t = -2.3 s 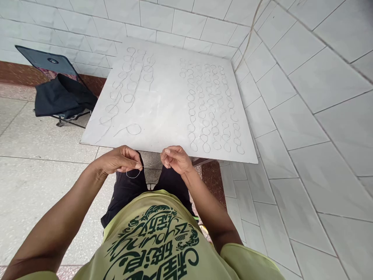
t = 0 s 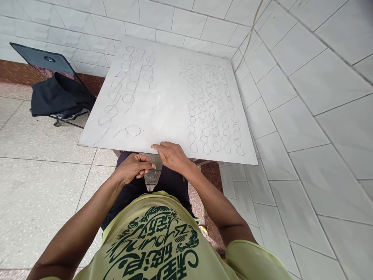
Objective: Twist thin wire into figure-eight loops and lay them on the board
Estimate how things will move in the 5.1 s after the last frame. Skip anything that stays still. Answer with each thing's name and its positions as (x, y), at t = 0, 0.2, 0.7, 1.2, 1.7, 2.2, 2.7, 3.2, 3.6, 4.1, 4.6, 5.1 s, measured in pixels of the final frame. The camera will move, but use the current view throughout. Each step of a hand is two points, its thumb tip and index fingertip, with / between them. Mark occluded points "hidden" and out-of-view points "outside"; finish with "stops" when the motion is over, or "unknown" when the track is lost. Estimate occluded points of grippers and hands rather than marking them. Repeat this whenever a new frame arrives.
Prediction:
thin looped wire: (153, 166) (153, 165) (153, 161) (154, 158) (152, 158) (151, 159) (149, 161) (150, 162) (152, 162) (153, 163) (153, 165) (155, 166)
left hand: (157, 167)/(153, 168) (156, 164)/(153, 166) (155, 163)/(152, 164) (154, 156)/(154, 157) (148, 151)/(158, 160) (147, 154)/(150, 164) (148, 159)/(151, 168) (151, 159)/(152, 171) (153, 160)/(154, 172) (155, 160)/(154, 173) (158, 169)/(158, 171) (159, 169)/(158, 173)
right hand: (160, 150)/(151, 147) (157, 148)/(151, 143) (160, 149)/(153, 144) (164, 145)/(160, 141) (162, 146)/(158, 142) (160, 149)/(153, 144) (157, 152)/(151, 150) (158, 154)/(148, 151) (157, 155)/(148, 155) (160, 154)/(150, 156) (161, 153)/(149, 152) (157, 154)/(150, 150)

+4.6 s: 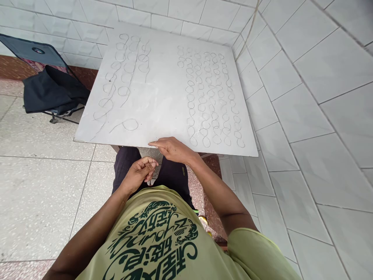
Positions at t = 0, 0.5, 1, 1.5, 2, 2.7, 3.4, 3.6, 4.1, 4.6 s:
left hand: (157, 163)/(157, 166) (157, 164)/(157, 168) (148, 153)/(154, 165) (153, 157)/(155, 171) (146, 156)/(158, 168) (144, 157)/(144, 151) (144, 149)/(145, 154) (143, 149)/(145, 154) (147, 155)/(150, 152) (146, 152)/(147, 160)
right hand: (160, 147)/(147, 146) (155, 148)/(147, 145) (154, 145)/(152, 154) (152, 145)/(152, 154) (148, 156)/(148, 159) (151, 161)/(154, 166) (149, 162)/(146, 166) (147, 162)/(146, 166) (158, 156)/(155, 166) (153, 156)/(156, 169)

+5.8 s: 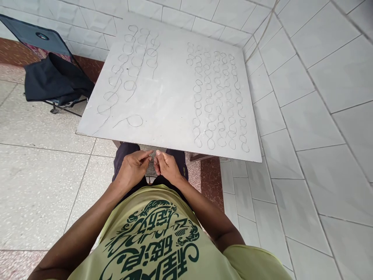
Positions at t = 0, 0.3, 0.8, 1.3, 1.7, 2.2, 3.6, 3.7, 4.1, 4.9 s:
thin looped wire: (153, 156) (154, 156) (155, 156) (150, 155) (151, 155) (150, 156) (150, 147) (154, 145) (158, 126) hidden
left hand: (151, 158)/(156, 153) (150, 158)/(155, 151) (151, 157)/(156, 152) (147, 147)/(148, 144) (150, 147)/(153, 154) (150, 150)/(149, 160) (148, 147)/(150, 149) (154, 150)/(153, 151) (159, 130)/(158, 133) (180, 73)/(182, 73)
right hand: (157, 152)/(156, 164) (156, 152)/(156, 165) (159, 157)/(155, 162) (157, 156)/(152, 161) (154, 160)/(149, 166) (152, 162)/(146, 166) (157, 152)/(151, 153) (158, 151)/(152, 152) (167, 144)/(159, 145) (176, 169)/(171, 172)

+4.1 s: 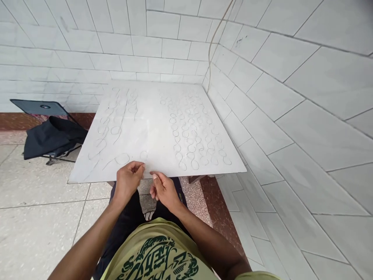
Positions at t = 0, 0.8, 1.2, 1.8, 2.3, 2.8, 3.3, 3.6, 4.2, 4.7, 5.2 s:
thin looped wire: (143, 162) hidden hidden (160, 102) (164, 109) stops
thin looped wire: (119, 159) (119, 159) (119, 159) (119, 159) (119, 159) (124, 169) (129, 178) (139, 171) (140, 183) stops
left hand: (144, 165)/(145, 167) (158, 114)/(159, 114) (160, 110)/(161, 110) (162, 107)/(161, 108) (149, 175)/(154, 169) (126, 208)/(132, 202) (134, 201)/(136, 196) (137, 203)/(139, 198) (136, 182)/(140, 180) (132, 181)/(135, 179) (136, 180)/(136, 177)
right hand: (153, 177)/(147, 178) (172, 198)/(168, 203) (172, 194)/(168, 200) (173, 193)/(169, 198) (164, 195)/(159, 198) (124, 182)/(122, 166) (142, 182)/(138, 177) (145, 178)/(141, 177) (144, 179)/(143, 179) (146, 181)/(144, 179) (146, 185)/(147, 180)

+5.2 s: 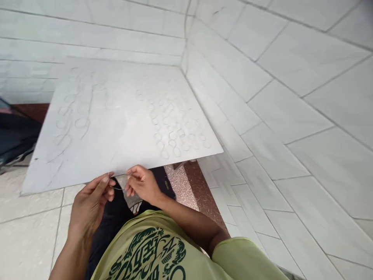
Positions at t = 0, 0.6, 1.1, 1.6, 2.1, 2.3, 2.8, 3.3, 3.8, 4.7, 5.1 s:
thin looped wire: (118, 179) (125, 181) (129, 179) (130, 181) (129, 180) (130, 179) (127, 183) (130, 191) (127, 198) (131, 206) (136, 203)
left hand: (115, 177)/(116, 172) (119, 184)/(120, 178) (123, 185)/(127, 180) (127, 183)/(130, 179) (128, 179)/(129, 178) (127, 177)/(128, 180) (125, 177)/(123, 184) (129, 185)/(125, 192) (128, 193)/(125, 200) (128, 206)/(125, 210) (136, 203)/(132, 208)
right hand: (129, 179)/(129, 174) (129, 181)/(125, 181) (134, 179)/(134, 179) (134, 179)/(134, 181) (134, 180)/(133, 181) (132, 180)/(132, 182) (131, 178)/(130, 179) (137, 178)/(128, 184) (137, 183)/(134, 189) (142, 188)/(141, 193) (144, 182)/(148, 189)

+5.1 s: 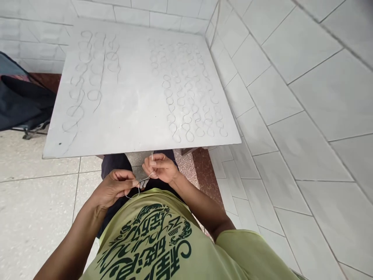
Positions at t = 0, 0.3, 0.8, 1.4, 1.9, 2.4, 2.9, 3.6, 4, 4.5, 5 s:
thin looped wire: (140, 182) (140, 182) (141, 170) (146, 177) (144, 177) (146, 180) (146, 179) (143, 166) (142, 172) (138, 166) (138, 163)
left hand: (140, 182)/(136, 186) (140, 182)/(137, 187) (140, 169)/(137, 176) (146, 174)/(144, 178) (145, 177)/(141, 184) (147, 183)/(145, 186) (147, 183)/(143, 185) (144, 165)/(141, 174) (133, 163)/(137, 159) (132, 162)/(127, 170) (128, 159)/(125, 164)
right hand: (149, 162)/(152, 170) (150, 158)/(153, 170) (155, 147)/(145, 160) (153, 155)/(154, 170) (146, 160)/(141, 162) (144, 163)/(138, 161) (144, 165)/(138, 171) (141, 158)/(143, 165) (139, 167)/(145, 174) (138, 164)/(142, 174) (139, 164)/(141, 177)

